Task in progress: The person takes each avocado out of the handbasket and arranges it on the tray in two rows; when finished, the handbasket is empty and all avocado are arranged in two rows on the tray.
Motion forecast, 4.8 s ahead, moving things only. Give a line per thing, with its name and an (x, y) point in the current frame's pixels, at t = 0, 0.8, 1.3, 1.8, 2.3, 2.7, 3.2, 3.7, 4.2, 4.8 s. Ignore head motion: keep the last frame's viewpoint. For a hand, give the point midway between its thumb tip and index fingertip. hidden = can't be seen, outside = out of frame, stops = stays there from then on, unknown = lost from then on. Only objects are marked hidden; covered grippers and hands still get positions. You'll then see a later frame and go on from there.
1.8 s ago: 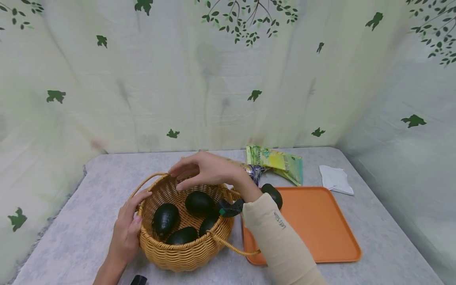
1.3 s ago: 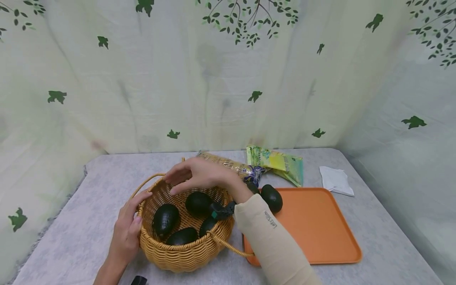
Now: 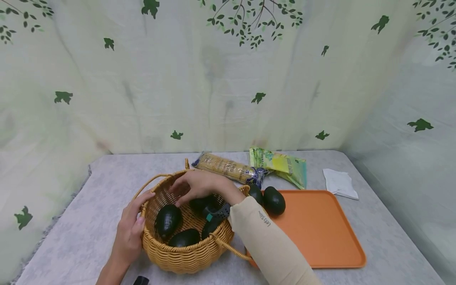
dark green avocado: (202, 207) (195, 210) (192, 212) (191, 212) (190, 211) (187, 208) (184, 207) (189, 205) (202, 201) (221, 197)
right hand: (167, 199) (175, 206) (177, 208) (176, 208) (176, 208) (173, 203) (173, 201) (181, 196) (195, 191) (217, 187)

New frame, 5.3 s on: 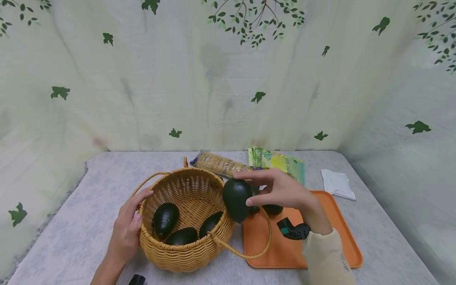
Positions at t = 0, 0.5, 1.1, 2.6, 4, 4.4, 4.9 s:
dark green avocado: (238, 199) (249, 198) (268, 195) (291, 194) stops
right hand: (234, 189) (246, 191) (264, 186) (286, 188) (281, 182) (276, 177) (257, 169)

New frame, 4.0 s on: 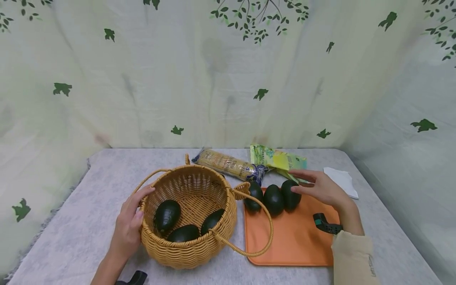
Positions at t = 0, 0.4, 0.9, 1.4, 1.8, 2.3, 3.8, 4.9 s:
right hand: (283, 180) (278, 175) (259, 167) (233, 168) (212, 173) (192, 186) (168, 196) (164, 203)

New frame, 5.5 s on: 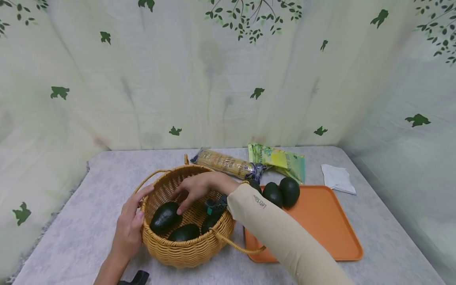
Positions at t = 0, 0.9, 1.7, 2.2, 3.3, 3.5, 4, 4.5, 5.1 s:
dark green avocado: (165, 218) (168, 222) (170, 226) (173, 228) (171, 228) (171, 228) (172, 225) (175, 213) (185, 202)
right hand: (167, 205) (166, 211) (168, 214) (168, 217) (164, 219) (165, 220) (162, 216) (165, 203) (181, 192)

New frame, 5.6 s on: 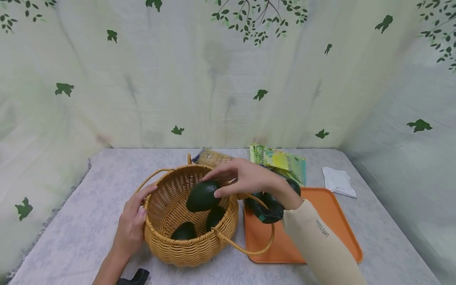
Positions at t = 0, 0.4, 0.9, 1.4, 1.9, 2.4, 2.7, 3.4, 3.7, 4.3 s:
dark green avocado: (204, 196) (218, 192) (232, 191) (252, 193) (271, 191) (281, 192) (283, 198) (276, 220) (269, 230) (259, 236)
right hand: (203, 188) (219, 185) (236, 184) (255, 186) (275, 183) (281, 186) (280, 191) (273, 212) (267, 219) (255, 228)

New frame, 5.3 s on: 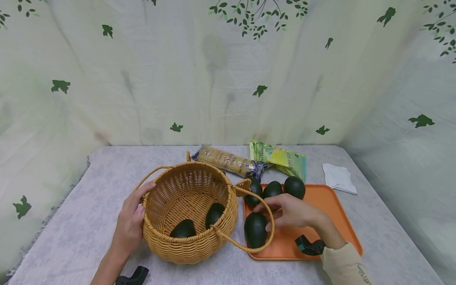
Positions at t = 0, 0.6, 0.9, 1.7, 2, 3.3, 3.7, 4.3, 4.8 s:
right hand: (254, 220) (256, 217) (262, 209) (248, 182) (230, 177) (176, 196) (172, 198) (167, 202) (164, 204)

